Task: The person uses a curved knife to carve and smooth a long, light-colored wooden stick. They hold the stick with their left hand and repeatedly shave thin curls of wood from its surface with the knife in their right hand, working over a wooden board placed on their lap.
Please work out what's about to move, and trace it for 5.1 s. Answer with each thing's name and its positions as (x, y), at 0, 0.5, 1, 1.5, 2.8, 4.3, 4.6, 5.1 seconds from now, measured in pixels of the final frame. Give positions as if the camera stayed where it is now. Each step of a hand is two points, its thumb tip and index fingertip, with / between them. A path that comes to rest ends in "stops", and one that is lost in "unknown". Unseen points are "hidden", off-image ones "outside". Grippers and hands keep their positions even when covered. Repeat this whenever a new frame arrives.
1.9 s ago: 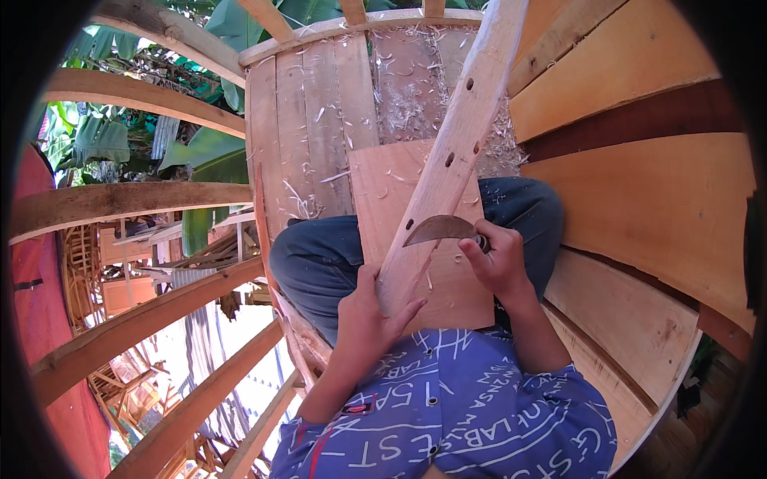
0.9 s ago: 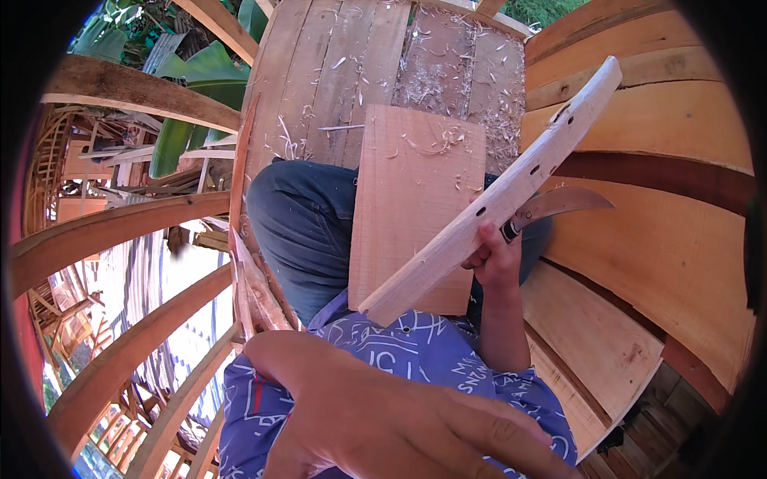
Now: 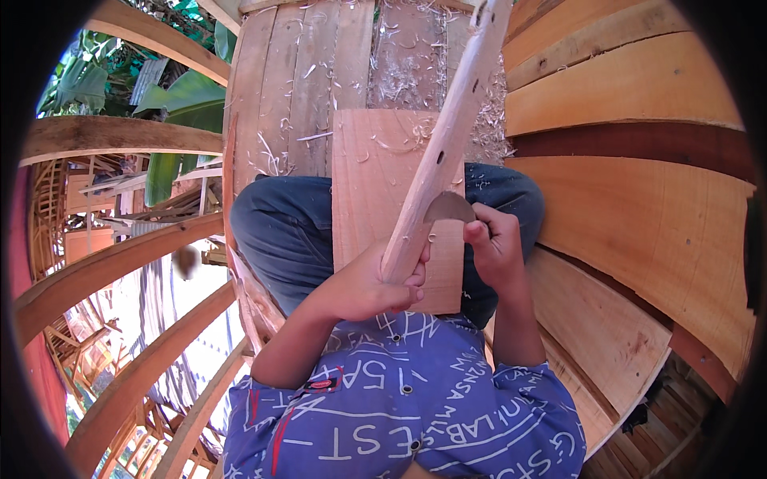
long pale wooden stick with holes: (451, 135) (449, 132) (440, 132) (435, 128) (476, 164) (432, 127) (439, 130) (486, 163)
curved knife: (458, 208) (444, 227) (499, 202) (427, 242) (513, 160) (414, 236) (424, 229) (544, 148)
left hand: (427, 295)/(427, 264) (425, 282)/(426, 244) (424, 291)/(418, 257) (418, 263)/(412, 234) (431, 325)/(432, 286) (396, 262)/(394, 241) (398, 265)/(394, 246) (406, 297)/(388, 262)
right hand: (455, 226)/(468, 235) (439, 237)/(476, 236) (491, 216)/(512, 230) (427, 255)/(474, 248) (502, 185)/(518, 208) (415, 253)/(460, 246) (422, 246)/(472, 240) (529, 165)/(538, 196)

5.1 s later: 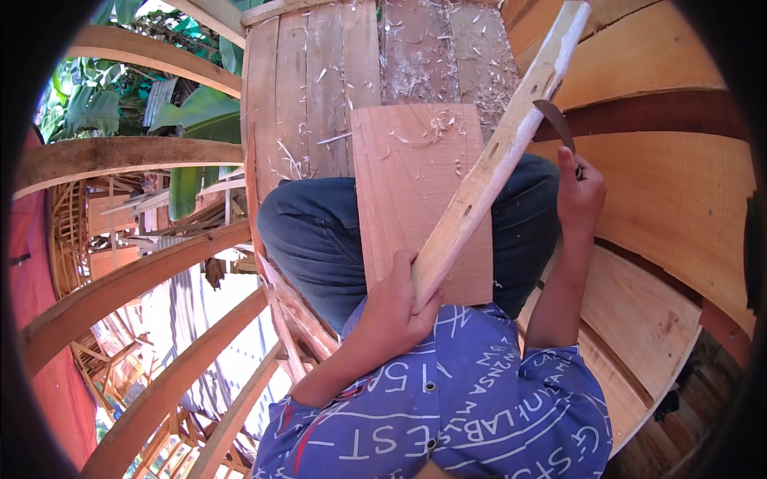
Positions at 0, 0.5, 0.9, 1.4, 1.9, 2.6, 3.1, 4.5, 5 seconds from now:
long pale wooden stick with holes: (506, 148) (472, 124) (474, 129) (460, 130) (453, 129) (464, 149) (431, 130) (514, 160) (457, 134)
curved knife: (561, 129) (459, 210) (489, 173) (489, 155) (438, 211) (497, 136) (425, 215) (560, 131) (477, 178)
left hand: (438, 288)/(418, 254) (427, 280)/(411, 244) (416, 292)/(402, 260) (414, 305)/(396, 273) (410, 305)/(401, 276) (415, 323)/(412, 290) (407, 316)/(409, 282) (423, 340)/(422, 304) (404, 312)/(390, 272)
right hand: (548, 148)/(560, 178) (465, 217)/(495, 219) (489, 185)/(525, 197) (497, 162)/(526, 181) (450, 217)/(481, 214) (502, 149)/(528, 169) (445, 224)/(474, 214) (549, 155)/(548, 175) (476, 190)/(524, 190)

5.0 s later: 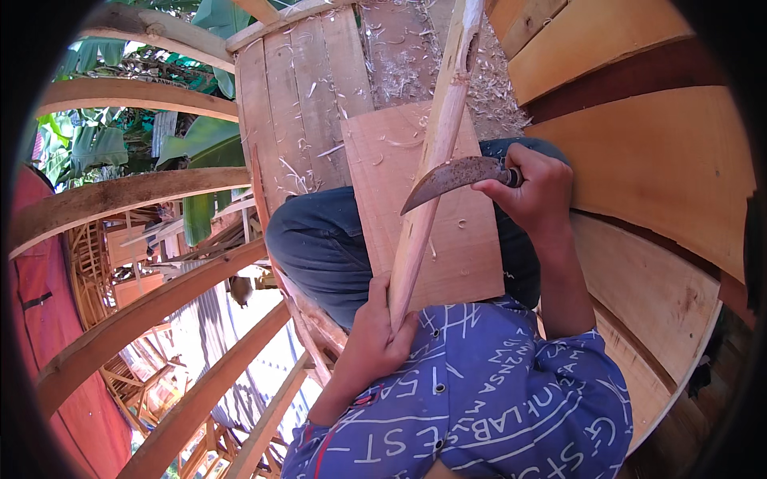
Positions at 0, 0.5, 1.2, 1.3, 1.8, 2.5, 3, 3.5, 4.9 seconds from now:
long pale wooden stick with holes: (442, 129) (445, 135) (397, 128) (393, 123) (426, 128) (438, 124) (459, 114) (454, 115) (466, 128)
curved knife: (467, 171) (483, 145) (463, 178) (427, 218) (439, 201) (471, 127) (492, 145) (459, 185) (471, 158)
left hand: (413, 313)/(395, 275) (414, 321)/(398, 284) (394, 305)/(371, 272) (386, 298)/(361, 264) (395, 310)/(375, 275) (411, 281)/(375, 254) (437, 273)/(440, 254) (432, 277)/(428, 255) (432, 309)/(429, 280)
right hand: (466, 184)/(519, 176) (482, 159)/(526, 161) (470, 199)/(485, 207) (446, 225)/(468, 218) (473, 177)/(494, 183) (422, 181)/(423, 169) (460, 183)/(456, 194) (461, 201)/(499, 195) (475, 167)/(514, 170)

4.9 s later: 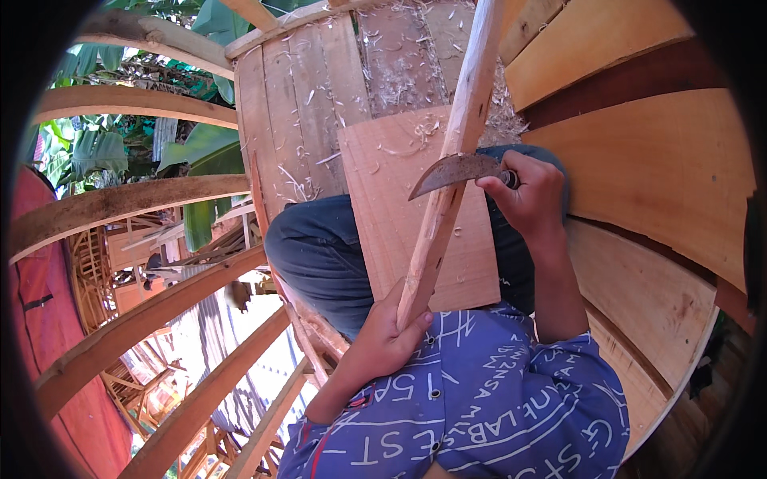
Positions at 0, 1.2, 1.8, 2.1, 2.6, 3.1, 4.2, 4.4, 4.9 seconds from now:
long pale wooden stick with holes: (463, 138) (358, 125) (423, 121) (446, 136) (436, 128) (444, 134) (446, 141) (455, 147) (470, 145)
curved knife: (467, 168) (433, 191) (438, 212) (483, 167) (462, 207) (463, 171) (452, 206) (467, 189) (489, 162)
left hand: (429, 317)/(426, 288) (368, 288)/(346, 258) (404, 277)/(354, 249) (411, 288)/(367, 258) (404, 295)/(387, 266) (409, 299)/(392, 268) (420, 312)/(412, 283) (424, 316)/(414, 287) (436, 321)/(428, 293)
right hand: (471, 177)/(511, 179) (435, 205)/(460, 209) (443, 225)/(472, 221) (482, 184)/(514, 192) (463, 219)/(492, 220) (461, 193)/(501, 197) (457, 219)/(501, 206) (465, 204)/(511, 198) (486, 174)/(528, 179)

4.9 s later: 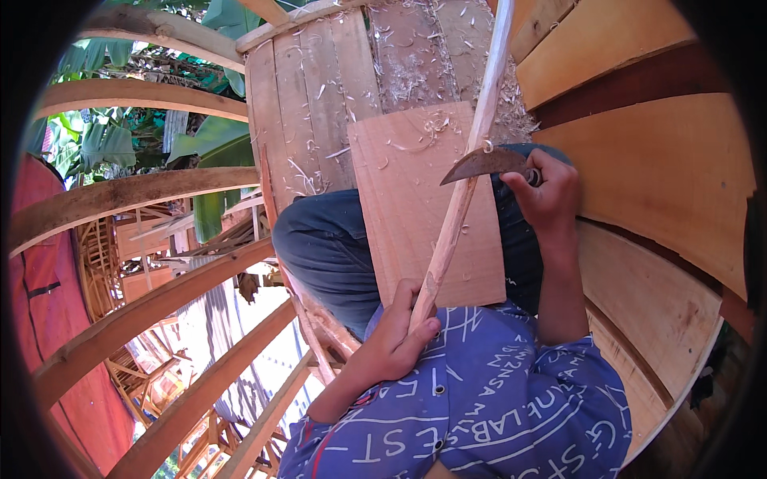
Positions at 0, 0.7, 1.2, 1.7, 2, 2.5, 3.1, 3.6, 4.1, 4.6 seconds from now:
long pale wooden stick with holes: (477, 144) (499, 111) (406, 50) (450, 36) (479, 58) (485, 72) (490, 66) (437, 86) (417, 160) (446, 112)
curved knife: (496, 162) (508, 160) (497, 155) (469, 166) (525, 124) (471, 181) (505, 138) (466, 143) (490, 142) (459, 171)
left hand: (438, 320)/(431, 291) (423, 296)/(424, 266) (402, 238)/(370, 202) (417, 243)/(367, 202) (423, 256)/(375, 216) (417, 252)/(374, 217) (423, 253)/(383, 218) (427, 255)/(394, 224) (448, 271)/(457, 254) (445, 277)/(449, 256)
right hand: (493, 173)/(536, 179) (520, 157)/(534, 173) (501, 178)/(530, 189) (476, 185)/(514, 190) (529, 146)/(559, 167) (475, 198)/(517, 201) (527, 137)/(557, 162) (457, 171)/(454, 180) (474, 165)/(478, 191) (459, 182)/(495, 179)

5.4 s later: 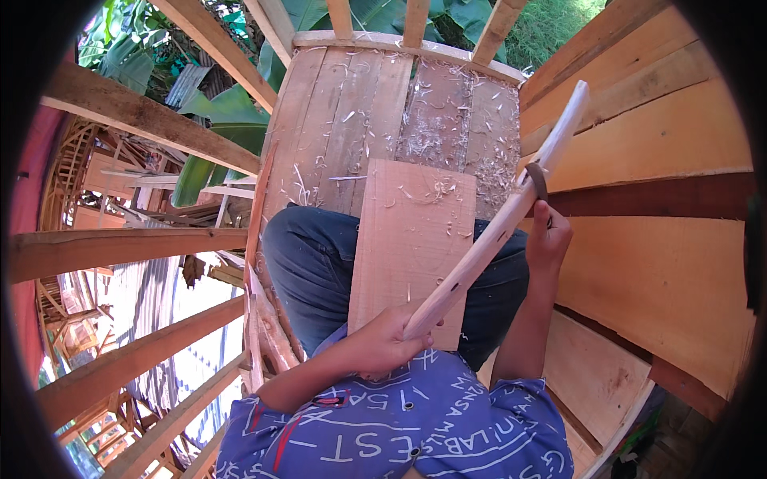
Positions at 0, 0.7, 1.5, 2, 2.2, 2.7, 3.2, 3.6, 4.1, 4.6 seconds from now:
long pale wooden stick with holes: (503, 224) (505, 224) (488, 190) (495, 208) (481, 199) (494, 206) (470, 189) (467, 181) (448, 184) (455, 186)
curved knife: (539, 186) (535, 203) (478, 243) (530, 208) (485, 241) (503, 247) (471, 226) (486, 206) (450, 228) (489, 207)
left hand: (433, 337)/(441, 319) (441, 326)/(449, 304) (436, 324)/(442, 305) (411, 334)/(416, 314) (397, 320)/(401, 297) (380, 314)/(379, 282) (363, 300)/(353, 262) (363, 294)/(352, 257) (355, 284)/(339, 253) (361, 288)/(348, 255)
right hand: (535, 205)/(535, 231) (525, 219)/(527, 236) (480, 250)/(499, 260) (521, 225)/(524, 251) (490, 250)/(499, 266) (511, 250)/(512, 254) (465, 245)/(474, 254) (458, 240)/(464, 249) (456, 248)/(472, 263) (492, 225)/(503, 245)

